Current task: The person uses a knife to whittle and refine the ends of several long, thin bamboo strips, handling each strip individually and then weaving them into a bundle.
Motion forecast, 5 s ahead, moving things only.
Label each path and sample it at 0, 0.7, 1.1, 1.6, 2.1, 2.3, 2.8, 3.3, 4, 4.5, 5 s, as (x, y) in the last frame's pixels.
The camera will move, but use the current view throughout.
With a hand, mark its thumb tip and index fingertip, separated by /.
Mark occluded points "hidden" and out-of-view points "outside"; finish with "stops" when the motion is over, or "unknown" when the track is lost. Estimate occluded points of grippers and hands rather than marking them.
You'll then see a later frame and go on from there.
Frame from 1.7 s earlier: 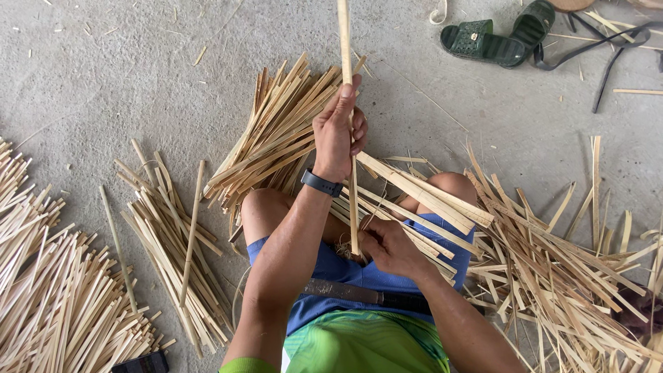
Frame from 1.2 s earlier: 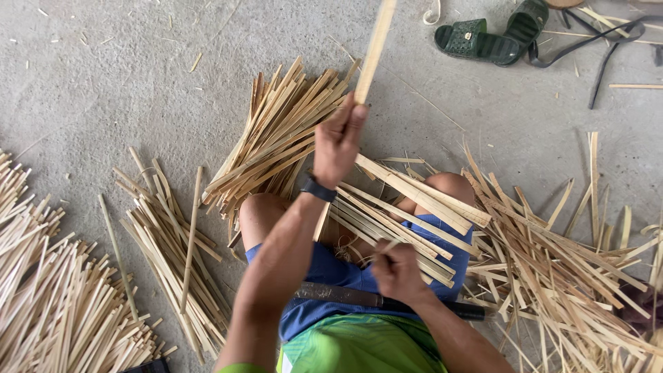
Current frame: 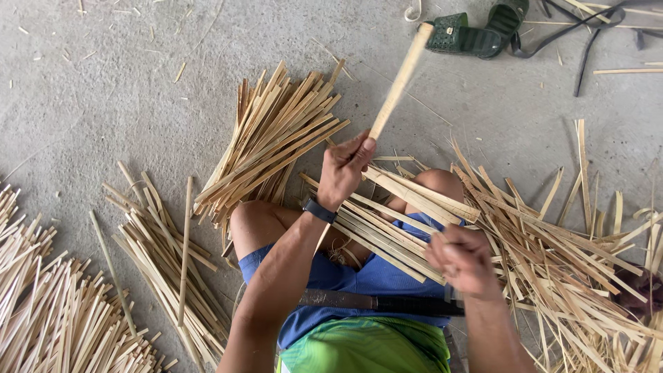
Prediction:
long thin bamboo strip: (359, 155) (574, 262) (517, 198) (451, 147) (366, 233) (355, 237) stops
wisp of bamboo fibers: (417, 266) (587, 324) (560, 315) (641, 271) hidden hidden hidden hidden hidden hidden hidden
long thin bamboo strip: (412, 197) (412, 197) (412, 197) (412, 197) (412, 197) (412, 183) (375, 155) (315, 114) (278, 136) (351, 183) hidden
long thin bamboo strip: (433, 197) (433, 197) (433, 197) (433, 197) (433, 197) (433, 197) (433, 197) (433, 197) (433, 197) (433, 197) (404, 190)
left hand: (370, 139)/(370, 126) (475, 261)/(479, 185) (512, 195)/(526, 177) (439, 125)/(457, 138) (383, 219)/(386, 203) (422, 207)/(436, 193) (370, 157)/(368, 143) (290, 86)/(304, 95) (210, 105)/(245, 121) (376, 201)/(371, 214) (407, 198)/(421, 186)
right hand: (443, 247)/(446, 258) (596, 319)/(586, 330) (568, 305)/(562, 316) outside/(651, 285) (617, 258)/(626, 271) (501, 226)/(506, 220) (373, 146)/(373, 140) (333, 121)/(334, 122) outside (459, 219)/(456, 222) (470, 239)/(472, 230)

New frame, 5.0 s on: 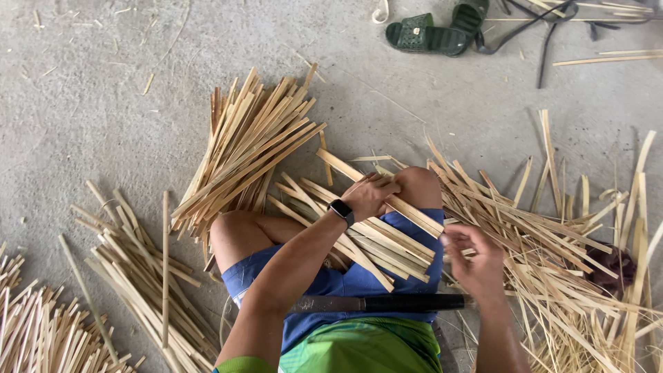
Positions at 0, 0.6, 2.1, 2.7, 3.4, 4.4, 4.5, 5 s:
knife with black handle: (365, 304) (365, 304) (369, 306) (428, 315) (389, 267) (363, 252) (364, 252) (378, 294)
long thin bamboo strip: (381, 193) (357, 150) (282, 139) (279, 163) (323, 191) (332, 196) (333, 196) (327, 191)
left hand: (385, 201)/(397, 188) (346, 135)/(352, 148) (235, 139)/(279, 132) (230, 165)/(268, 153) (322, 192)/(325, 176) (327, 200)/(327, 182) (327, 202)/(326, 182) (439, 188)/(437, 127)
right hand: (448, 235)/(449, 226) (358, 154)/(361, 148) (378, 306)/(384, 297) (448, 343)/(441, 322) (384, 235)/(368, 240) (343, 223)/(323, 199) (344, 220)/(324, 195) (333, 235)/(329, 227)

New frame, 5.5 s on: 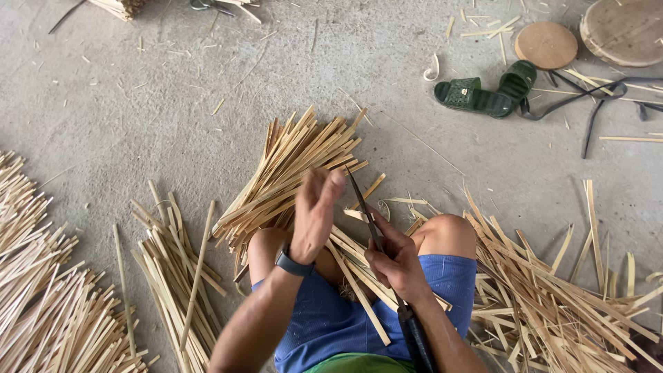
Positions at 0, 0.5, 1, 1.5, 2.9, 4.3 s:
knife with black handle: (394, 280) (408, 286) (438, 280) (447, 280) hidden (393, 275)
long thin bamboo strip: (355, 214) (364, 213) (369, 205) (351, 209) (151, 265) hidden
thin bamboo offcut: hidden hidden (399, 204) (418, 206) (502, 196) hidden
left hand: (338, 177)/(335, 180) (380, 218)/(380, 217) (357, 200)/(371, 202) (373, 222)/(367, 206) (145, 286)/(165, 298) (361, 217)/(364, 194)
right hand: (367, 255)/(369, 209) (385, 253)/(371, 223) (422, 244)/(419, 206) (447, 225)/(417, 203) (509, 223)/(480, 215) (389, 228)/(371, 230)

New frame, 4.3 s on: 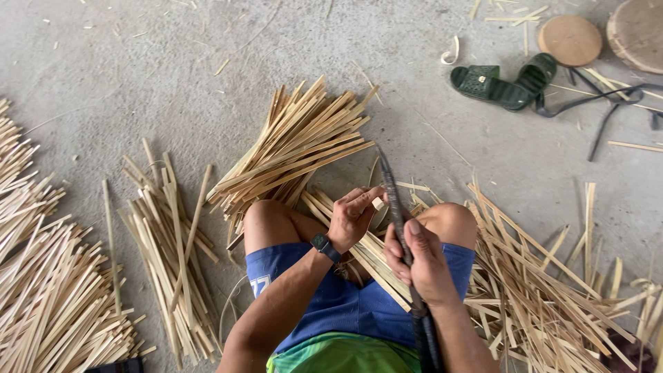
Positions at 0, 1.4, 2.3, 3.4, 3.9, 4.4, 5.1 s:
knife with black handle: (410, 275) (409, 272) (412, 278) (433, 281) (459, 287) (487, 301) (530, 323)
long thin bamboo strip: (377, 203) (382, 205) (398, 206) (388, 217) (228, 202) (175, 235) (184, 279)
thin bamboo offcut: hidden hidden hidden (442, 195) (399, 241) (464, 244) (578, 247)
left hand: (375, 207)/(382, 185) (371, 208)/(378, 192) (396, 210)/(388, 210) (379, 222)/(363, 212) (223, 219)/(236, 234) (197, 220)/(183, 216) (316, 167)/(319, 162)
right hand: (412, 226)/(390, 225) (406, 235)/(391, 255) (387, 243)/(387, 211) (443, 210)/(401, 192) (474, 220)/(443, 234) unknown

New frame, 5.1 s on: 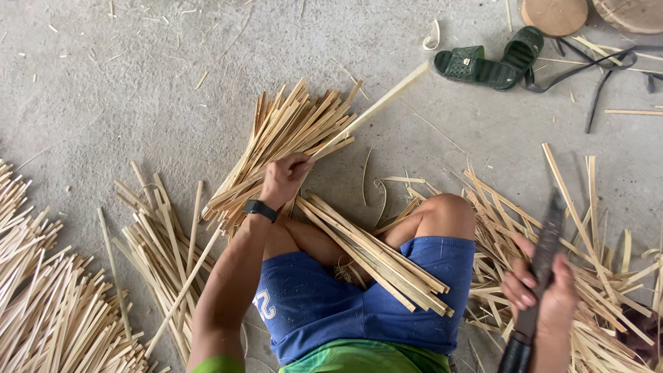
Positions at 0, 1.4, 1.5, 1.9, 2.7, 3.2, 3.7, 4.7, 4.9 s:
knife with black handle: (532, 300) (403, 280) (403, 279) (401, 288) (396, 276) (446, 282) (417, 282) (581, 307) (593, 320)
long thin bamboo strip: (337, 140) (368, 203) (368, 203) (365, 214) (364, 209) (353, 200) (348, 234) (187, 273) (127, 269)
thin bamboo offcut: hidden hidden hidden hidden hidden (400, 200) (417, 217) (501, 211) (539, 221)
left hand: (305, 165)/(307, 160) (365, 205)/(371, 192) (365, 205)/(371, 192) (363, 212)/(370, 195) (368, 212)/(366, 208) (338, 194)/(349, 201) (380, 239)/(368, 224) (168, 263)/(198, 268) (86, 282)/(138, 266)
right hand: (567, 253)/(515, 238) (391, 235)/(379, 241) (391, 235)/(383, 257) (385, 250)/(370, 211) (381, 231)/(364, 220) (451, 215)/(424, 203) (429, 217)/(384, 224) (619, 257)/(583, 240) (638, 280)/(600, 263)

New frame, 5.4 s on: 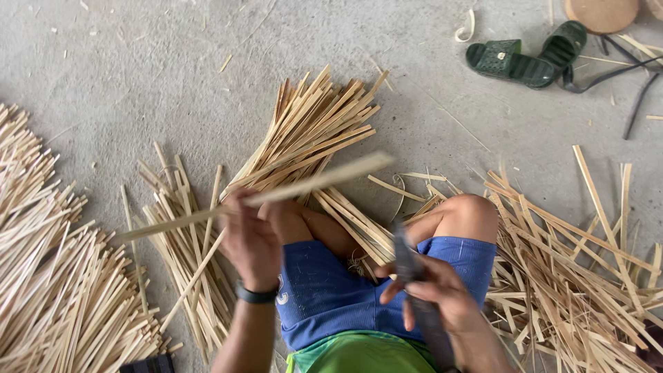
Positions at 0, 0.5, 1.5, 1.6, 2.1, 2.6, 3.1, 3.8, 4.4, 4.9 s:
knife with black handle: (427, 316) (424, 301) (464, 314) (432, 306) (427, 319) (465, 329) (531, 323) (497, 315) (438, 286) (434, 283)
long thin bamboo strip: (249, 202) (409, 232) (391, 239) (414, 230) (450, 249) (351, 265) (171, 231) (198, 248) stops
long thin bamboo strip: hidden hidden hidden hidden hidden hidden hidden (379, 244) (395, 203) (394, 204)
left hand: (231, 210)/(240, 197) (339, 281)/(346, 273) (290, 268)/(299, 274) (314, 260)/(318, 267) (345, 268)/(344, 269) (251, 269)/(255, 273) (146, 237)/(148, 233) (383, 241)/(398, 239) (387, 203)/(398, 188) (387, 203)/(396, 190)
right hand: (417, 280)/(398, 260) (404, 241)/(396, 252) (465, 240)/(446, 227) (425, 248)/(411, 232) (408, 257)/(393, 278) (501, 256)/(477, 255) (558, 261)/(548, 261) (502, 278)/(492, 271) (434, 239)/(404, 236) (425, 240)/(410, 262)

